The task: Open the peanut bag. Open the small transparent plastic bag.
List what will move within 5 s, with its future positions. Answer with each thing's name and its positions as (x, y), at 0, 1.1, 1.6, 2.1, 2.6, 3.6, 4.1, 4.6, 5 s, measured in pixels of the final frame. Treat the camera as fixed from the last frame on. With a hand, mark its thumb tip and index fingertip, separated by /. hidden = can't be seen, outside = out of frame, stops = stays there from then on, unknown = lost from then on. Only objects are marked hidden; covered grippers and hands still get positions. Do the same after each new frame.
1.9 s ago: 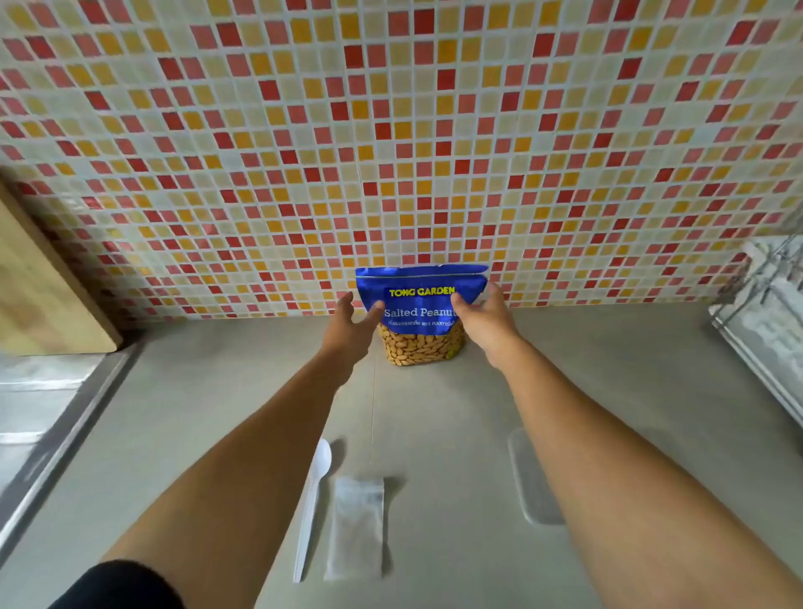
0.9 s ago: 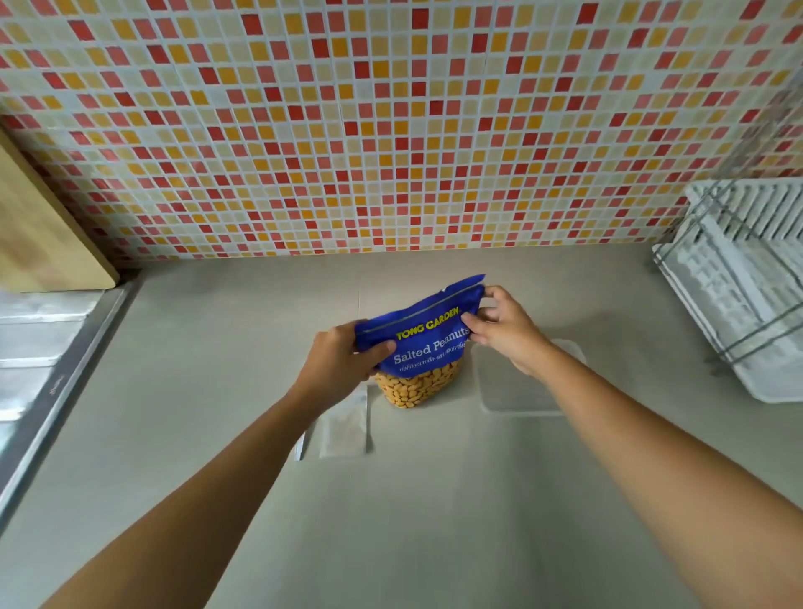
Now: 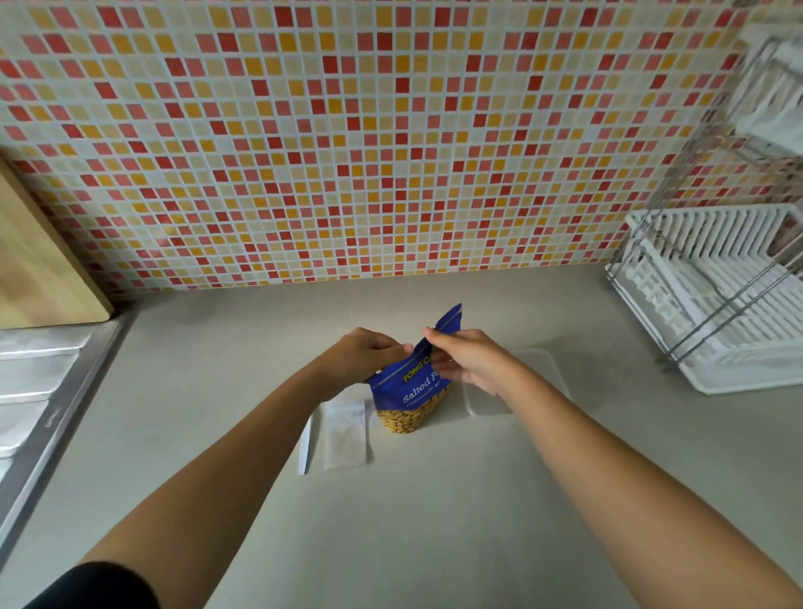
blue salted peanut bag: (413, 382) (417, 379) (416, 383) (416, 373) (420, 369) (401, 345) stops
left hand: (412, 346)/(409, 358) (415, 341)/(414, 348) (407, 336)/(405, 342) (390, 312)/(386, 317) (382, 370)/(380, 359) (348, 320)/(351, 314) (331, 412)/(325, 403) (339, 445)/(320, 441) (339, 447)/(317, 436)
right hand: (422, 331)/(424, 343) (425, 329)/(424, 343) (427, 337)/(432, 351) (447, 361)/(457, 380) (470, 341)/(458, 316) (439, 331)/(435, 321) (406, 431)/(417, 418) (395, 472)/(411, 447) (395, 472)/(410, 439)

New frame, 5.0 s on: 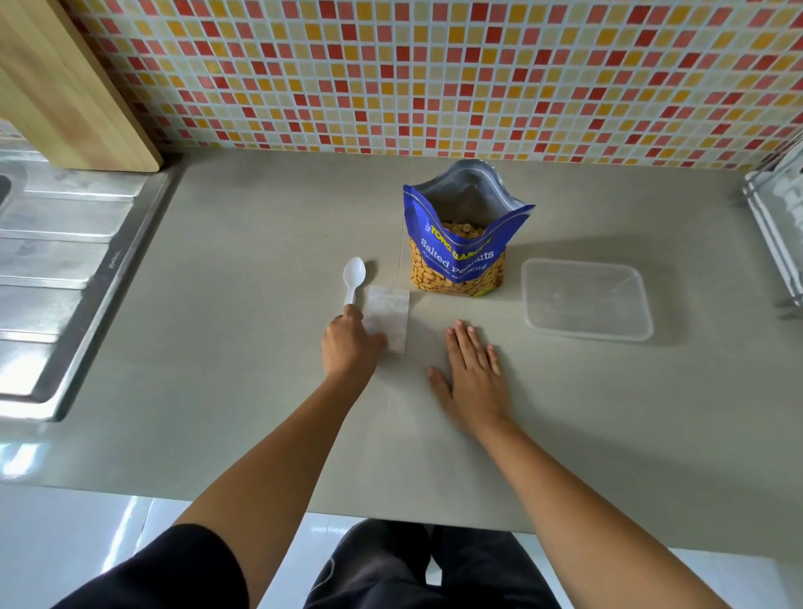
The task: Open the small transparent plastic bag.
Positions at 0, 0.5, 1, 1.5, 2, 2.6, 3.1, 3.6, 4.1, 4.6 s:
small transparent zip bag: (386, 319) (386, 320) (398, 317) (438, 325) (451, 323) (470, 308) (475, 304) (498, 296) (491, 295) (487, 306)
left hand: (378, 336)/(357, 321) (385, 321)/(385, 323) (395, 323)/(391, 325) (405, 319)/(410, 314) (420, 328)/(428, 318) (429, 315)/(447, 297) (437, 292)/(447, 291) (453, 289)/(470, 276) (435, 284)/(447, 282) (449, 292)/(457, 290)
right hand: (433, 369)/(453, 341) (440, 353)/(453, 323) (413, 328)/(415, 318) (433, 323)/(446, 301) (464, 315)/(470, 292) (485, 301)/(497, 270) (503, 287)/(503, 299) (532, 278)/(525, 279) (546, 270)/(535, 282) (450, 353)/(478, 255)

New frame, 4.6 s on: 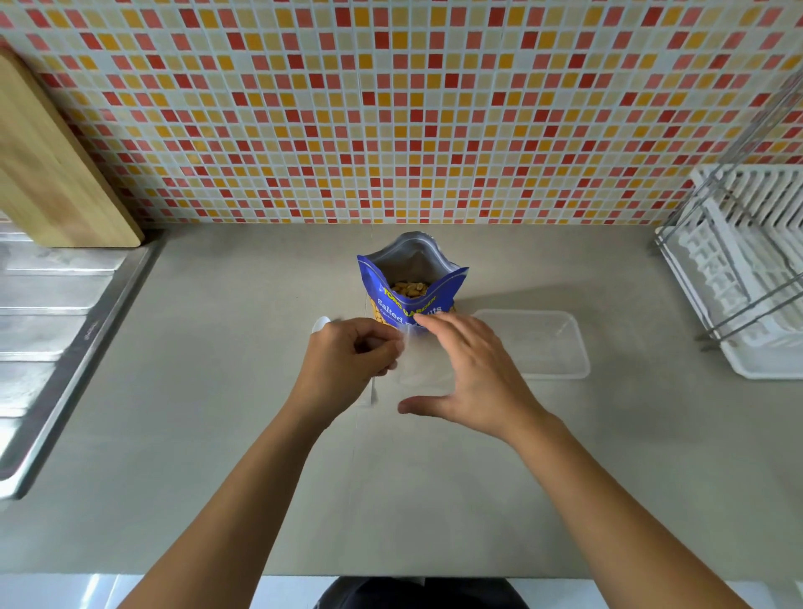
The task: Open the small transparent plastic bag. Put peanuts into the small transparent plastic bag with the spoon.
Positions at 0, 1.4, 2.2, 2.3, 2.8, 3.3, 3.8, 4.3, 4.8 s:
white plastic spoon: (320, 324) (320, 349) (296, 340) (309, 339) (301, 322) (343, 235) (396, 266) (397, 264) (410, 278)
small transparent zip bag: (427, 357) (436, 350) (432, 345) (430, 343) (430, 337) (450, 321) (457, 315) (465, 305) (466, 294)
left hand: (393, 346)/(399, 344) (301, 383)/(299, 390) (302, 374)/(297, 378) (302, 375)/(296, 378) (302, 354)/(302, 359) (314, 226)/(322, 224) (397, 252)/(395, 252) (375, 233)/(378, 250) (412, 257)/(408, 267)
right hand: (396, 401)/(418, 313) (413, 367)/(427, 321) (410, 360)/(427, 317) (407, 358)/(425, 316) (409, 352)/(426, 309) (424, 332)/(441, 295) (433, 324)/(451, 290) (441, 313)/(460, 278) (437, 301)/(463, 267)

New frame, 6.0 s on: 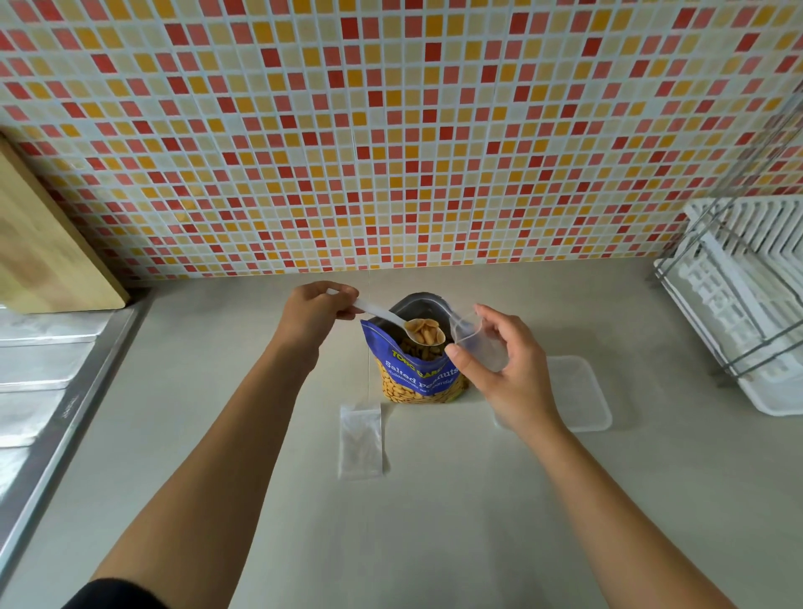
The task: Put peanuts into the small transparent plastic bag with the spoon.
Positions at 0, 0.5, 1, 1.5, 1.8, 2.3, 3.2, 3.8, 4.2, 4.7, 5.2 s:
white plastic spoon: (386, 315) (368, 287) (421, 260) (409, 324) (418, 333) (418, 333) (376, 312) (394, 273) (410, 240) (404, 337) (388, 328)
small transparent zip bag: (477, 339) (455, 336) (451, 330) (477, 342) (476, 343) (479, 346) (473, 339) (450, 330) (450, 328) (500, 340) (518, 369)
left hand: (346, 291)/(355, 295) (328, 259)/(333, 261) (418, 204)/(419, 211) (408, 292)/(407, 292) (409, 304)/(412, 309) (403, 305)/(411, 316) (335, 286)/(347, 288) (375, 230)/(383, 237) (398, 175)/(401, 184) (403, 318)/(401, 312) (501, 406)/(498, 388)
right hand: (450, 349)/(472, 307) (427, 345)/(449, 307) (419, 325)/(441, 294) (454, 341)/(468, 313) (455, 342)/(464, 317) (460, 343)/(466, 316) (446, 345)/(470, 308) (420, 334)/(445, 301) (425, 330)/(450, 300) (478, 332)/(505, 312) (517, 352)/(532, 350)

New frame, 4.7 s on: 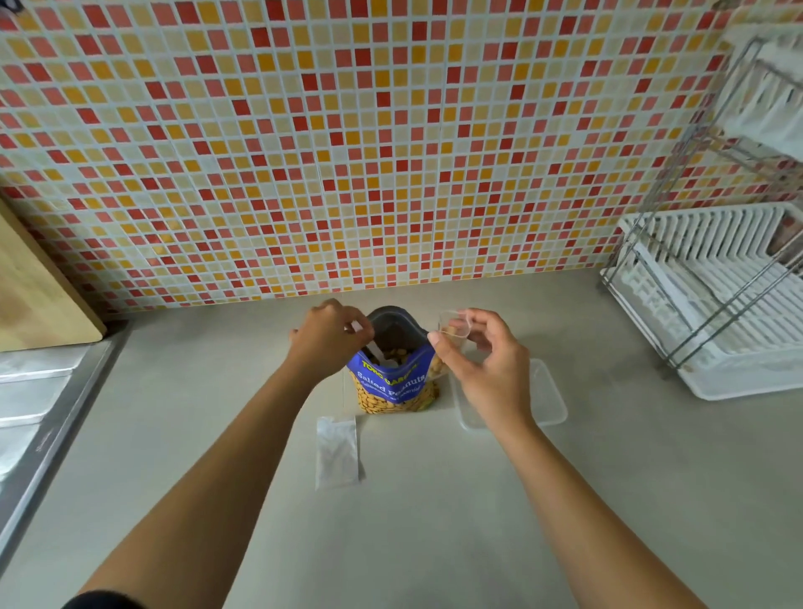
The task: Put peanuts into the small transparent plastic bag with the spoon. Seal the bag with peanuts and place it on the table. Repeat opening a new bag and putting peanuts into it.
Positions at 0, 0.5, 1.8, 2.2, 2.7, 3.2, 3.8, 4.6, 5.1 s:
white plastic spoon: (374, 350) (356, 341) stops
small transparent zip bag: (450, 342) (470, 368) (541, 491) stops
small transparent zip bag: hidden hidden (353, 450) (342, 451) (338, 445) (361, 444) (401, 390) (414, 376) (405, 365)
left hand: (369, 331)/(368, 326) (458, 402)/(455, 387) (423, 456)/(413, 458) (335, 465)/(318, 475) (326, 445)/(323, 449) (344, 438)/(343, 437) (361, 391)/(370, 384) (390, 379)/(396, 385) (364, 365)/(373, 369)
right hand: (430, 335)/(455, 317) (466, 351)/(481, 349) (482, 473)/(480, 470) (389, 508)/(400, 472) (387, 488)/(394, 464) (385, 445)/(382, 438) (416, 379)/(423, 350) (428, 363)/(433, 359) (437, 342)/(435, 335)

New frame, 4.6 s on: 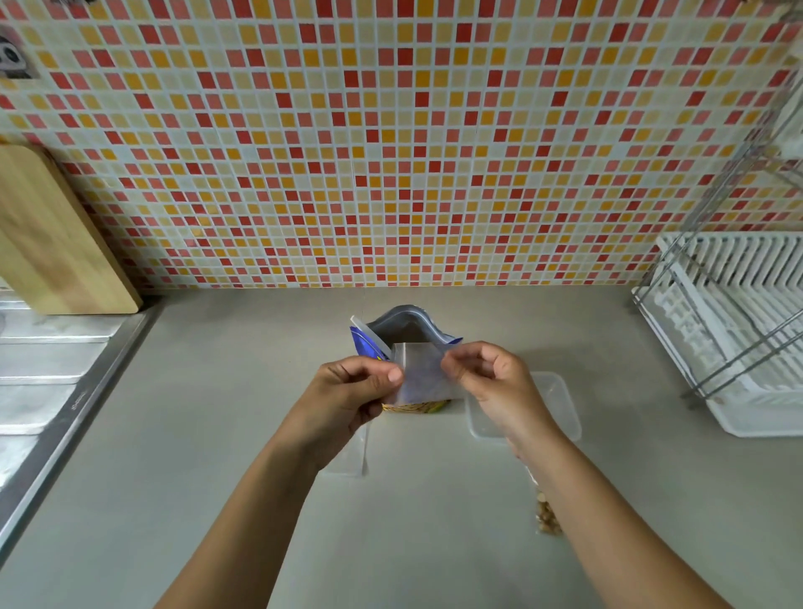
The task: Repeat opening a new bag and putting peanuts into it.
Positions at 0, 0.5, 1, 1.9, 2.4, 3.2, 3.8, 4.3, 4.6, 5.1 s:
white plastic spoon: (370, 335) (370, 335) (370, 335) (394, 343) (384, 331) (388, 347) (399, 342) (377, 332) (356, 313) (398, 285)
small transparent zip bag: (424, 373) (417, 362) (414, 363) (448, 344) (445, 345) (450, 346) (449, 348) (462, 344) (441, 342) (424, 331)
left hand: (400, 373)/(405, 380) (377, 357)/(385, 362) (384, 353)/(395, 357) (385, 315)/(385, 316) (384, 303)/(381, 311) (383, 313)/(382, 326) (381, 309)/(387, 322) (341, 299)/(350, 311) (318, 281)/(324, 289) (387, 227)/(385, 243)
right hand: (440, 362)/(445, 359) (451, 342)/(450, 335) (383, 396)/(403, 320) (424, 353)/(440, 323) (427, 358)/(434, 331) (433, 358)/(439, 330) (433, 362)/(437, 333) (437, 353)/(455, 318) (414, 357)/(437, 318) (398, 336)/(420, 304)

